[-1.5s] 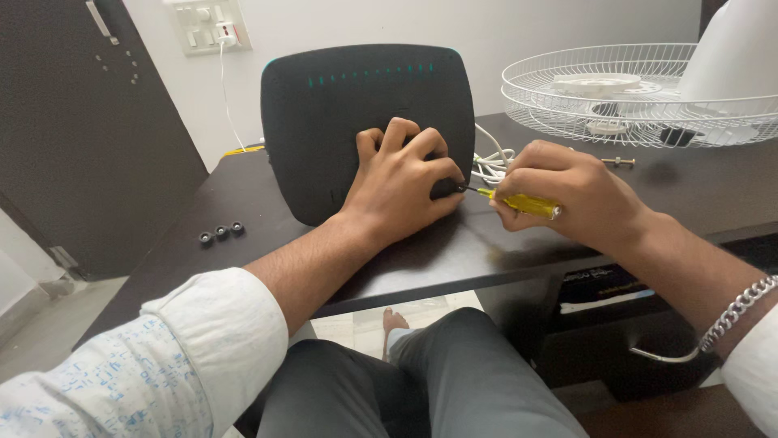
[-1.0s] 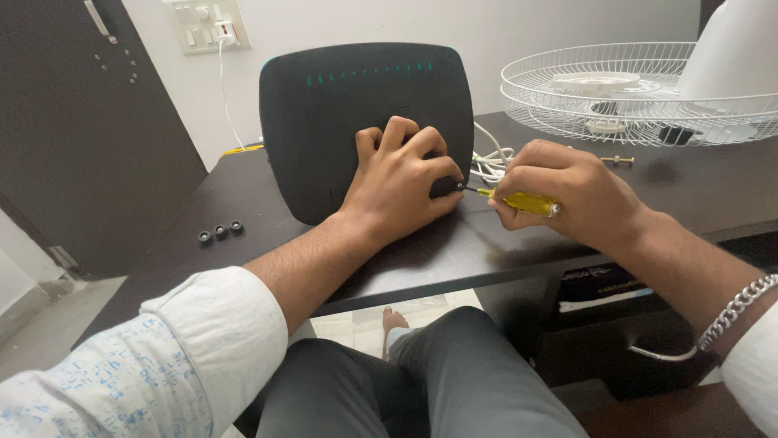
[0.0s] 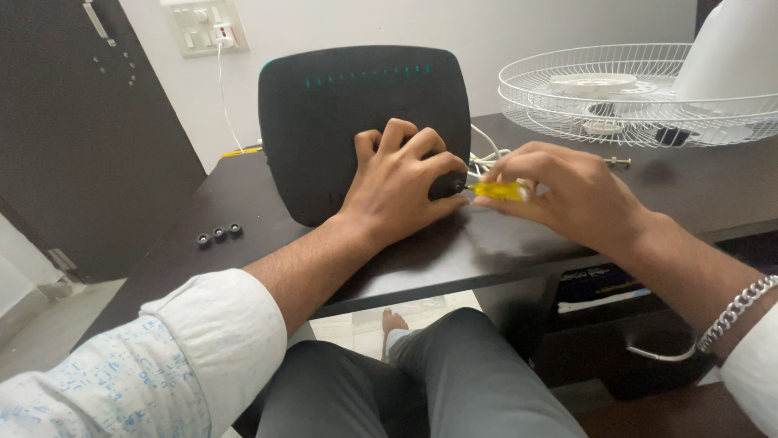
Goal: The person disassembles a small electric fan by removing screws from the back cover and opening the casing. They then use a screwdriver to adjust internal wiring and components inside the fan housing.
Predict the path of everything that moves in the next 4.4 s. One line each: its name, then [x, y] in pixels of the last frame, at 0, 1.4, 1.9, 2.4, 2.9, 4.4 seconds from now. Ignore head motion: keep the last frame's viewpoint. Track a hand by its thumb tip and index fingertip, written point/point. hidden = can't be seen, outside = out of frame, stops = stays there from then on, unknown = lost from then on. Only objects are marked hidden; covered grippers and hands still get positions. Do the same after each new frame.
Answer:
yellow screwdriver: [496, 191] [476, 200] [488, 207] [543, 158] [493, 172] [478, 179]
left hand: [464, 205]/[454, 176] [452, 192]/[446, 188] [453, 202]/[451, 175] [456, 202]/[445, 184] [460, 198]/[446, 179] [447, 213]/[449, 205]
right hand: [482, 212]/[491, 174] [476, 236]/[465, 225] [476, 216]/[461, 196] [519, 159]/[508, 155] [462, 192]/[462, 181] [460, 190]/[461, 192]

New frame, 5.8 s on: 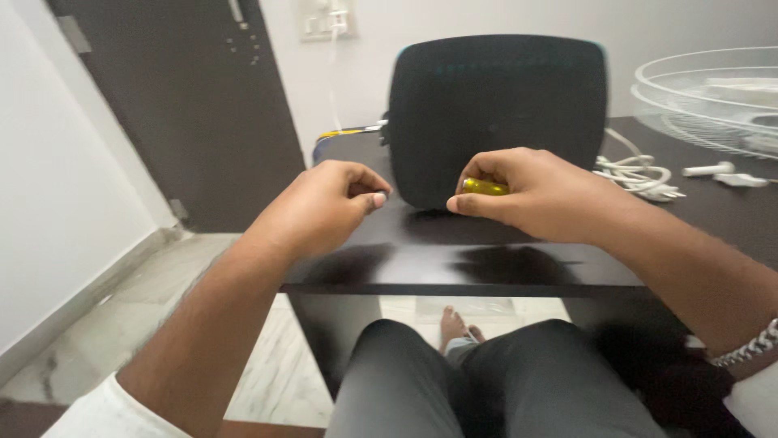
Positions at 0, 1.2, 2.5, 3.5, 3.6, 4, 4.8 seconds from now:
yellow screwdriver: [486, 187] [454, 155] [649, 74] [657, 59] [654, 58] [649, 63] [697, 78]
black vented cover plate: [495, 124] [495, 124] [510, 129] [518, 130] [517, 132] [512, 133] [486, 173]
small black rubber foot: [384, 195] [335, 215] hidden hidden hidden hidden [324, 215]
left hand: [383, 199]/[385, 191] [333, 211]/[322, 201] [442, 62]/[414, 41] [453, 87]/[410, 56] [454, 88]/[408, 57] [472, 87]/[402, 58] [438, 66]/[434, 58]
right hand: [442, 206]/[467, 202] [419, 172]/[445, 165] [593, 71]/[620, 47] [583, 115]/[636, 39] [580, 114]/[629, 34] [576, 117]/[626, 29] [636, 76]/[660, 88]

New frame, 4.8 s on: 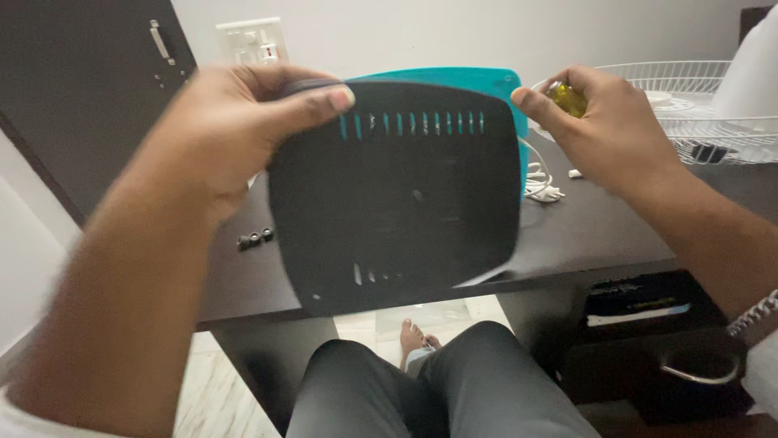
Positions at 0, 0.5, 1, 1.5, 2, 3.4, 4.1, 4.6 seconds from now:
yellow screwdriver: [568, 100] [434, 171] [421, 233] [524, 201] [551, 168] [342, 204] [340, 228] [343, 209]
black vented cover plate: [401, 195] [114, 116] [151, 223] [331, 185] [408, 253] [375, 264] stops
teal fan base housing: [468, 134] [468, 134] [450, 162] [506, 135] [515, 132] stops
left hand: [338, 105]/[338, 96] [96, 34]/[69, 30] [149, 175]/[115, 144] [330, 191]/[306, 161] [478, 324]/[471, 309] [263, 257]/[255, 246] [310, 243]/[315, 233] [307, 241]/[306, 233]
right hand: [520, 101]/[546, 109] [393, 213]/[412, 190] [413, 254]/[412, 240] [519, 224]/[517, 207] [521, 188]/[531, 170] [333, 237]/[327, 224] [330, 257]/[339, 232] [336, 239]/[332, 224]

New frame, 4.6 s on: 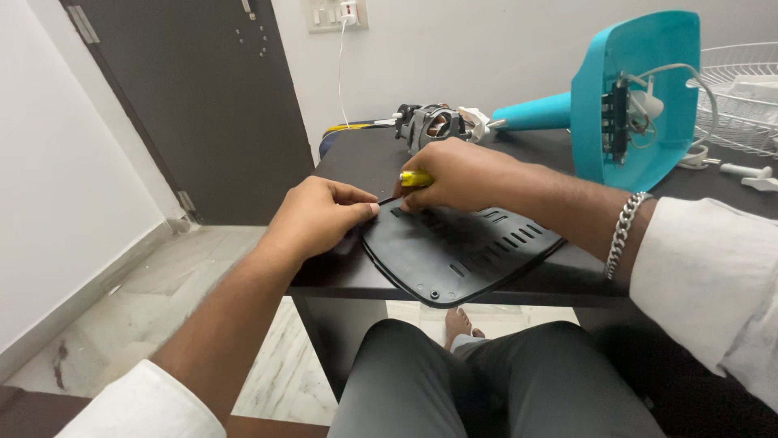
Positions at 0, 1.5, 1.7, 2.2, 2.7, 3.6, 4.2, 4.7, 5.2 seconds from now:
yellow screwdriver: [416, 179] [401, 174] [402, 182] [408, 151] [415, 152] [411, 176] [432, 161] [456, 171] [496, 195]
small black rubber foot: hidden hidden hidden [375, 177] [384, 176] [391, 203] hidden hidden hidden
small black rubber foot: [357, 207] [357, 207] [357, 207] [357, 207] [357, 207] [353, 204] [409, 179] [396, 182] [377, 188]
left hand: [375, 210]/[373, 201] [351, 191]/[345, 191] [348, 190]/[344, 192] [371, 182]/[367, 180] [381, 182]/[382, 177] [351, 211]/[351, 199] [398, 183]/[401, 174] [398, 198]/[407, 177] [438, 304]/[430, 271]
right hand: [406, 211]/[402, 195] [391, 206]/[391, 197] [393, 210]/[386, 206] [384, 183]/[379, 171] [389, 182]/[389, 182] [401, 205]/[402, 190] [422, 188]/[417, 178] [448, 202]/[437, 183] [468, 225]/[485, 195]

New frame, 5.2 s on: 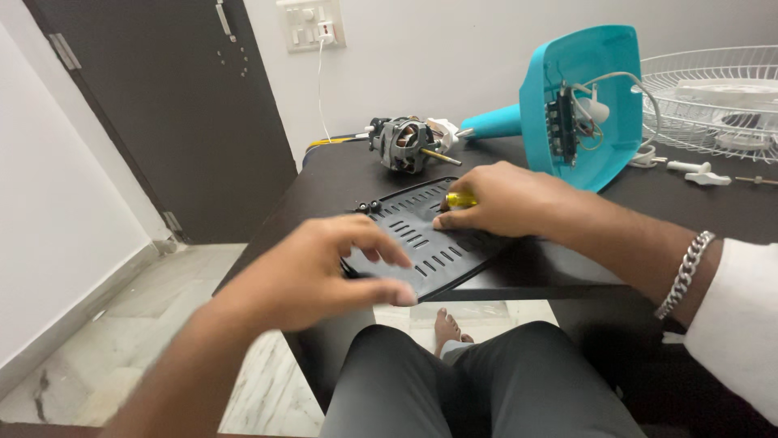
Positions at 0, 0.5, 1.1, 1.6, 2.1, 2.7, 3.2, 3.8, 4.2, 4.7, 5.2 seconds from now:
yellow screwdriver: [461, 200] [437, 205] [449, 207] [463, 201] [530, 193] outside outside outside outside outside outside
black vented cover plate: [419, 237] [386, 243] [333, 253] [349, 254] [416, 244] [756, 240] outside outside hidden hidden hidden
small black rubber foot: [344, 198] [313, 206] [313, 206] [313, 206] [313, 206] [313, 206] hidden hidden hidden hidden hidden
left hand: [404, 302]/[399, 273] [307, 294]/[297, 289] [249, 244]/[249, 256] [254, 226]/[262, 240] [309, 208]/[317, 221] [485, 162]/[475, 183] [608, 176]/[576, 195] [538, 166]/[516, 181] [468, 173]/[454, 188] [463, 174]/[447, 188] [543, 134]/[483, 115]
right hand: [436, 229]/[452, 201] [420, 237]/[428, 217] [431, 237]/[440, 221] [424, 227]/[456, 239] [486, 200]/[501, 237] outside outside outside outside [777, 287]/outside outside

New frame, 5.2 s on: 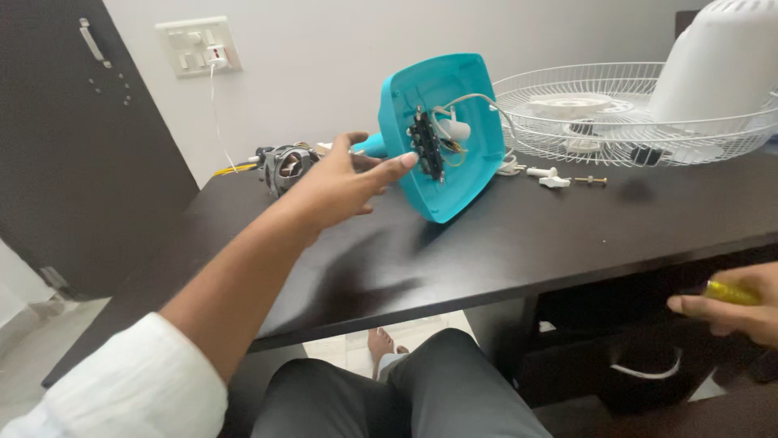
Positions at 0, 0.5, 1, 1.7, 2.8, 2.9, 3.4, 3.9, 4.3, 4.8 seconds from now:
yellow screwdriver: [732, 292] [617, 155] [498, 112] [477, 119] [455, 161] [420, 166] [324, 150] [321, 134] [331, 118] [318, 139]
teal fan base housing: [442, 136] [427, 151] [417, 152] [370, 169] [339, 174] [345, 179] [325, 175] [328, 170] [323, 168] [319, 171]
metal fan motor: [289, 168] [289, 168] [289, 168] [246, 181] hidden hidden hidden hidden hidden hidden
left hand: [411, 159]/[367, 141] [396, 182]/[385, 163] [307, 157]/[260, 127] [264, 187]/[240, 153] [297, 182]/[267, 122] [309, 183]/[285, 132] [278, 171]/[262, 140] [284, 164]/[269, 135] [278, 156]/[269, 133] [278, 159]/[272, 135]
right hand: [676, 308]/[716, 313] [560, 187]/[578, 179] [463, 118]/[480, 139] [436, 134]/[460, 149] [484, 110]/[450, 165] [400, 139]/[399, 163] [293, 161]/[300, 137] [295, 151]/[299, 135] [293, 131]/[309, 112] [286, 158]/[296, 136]

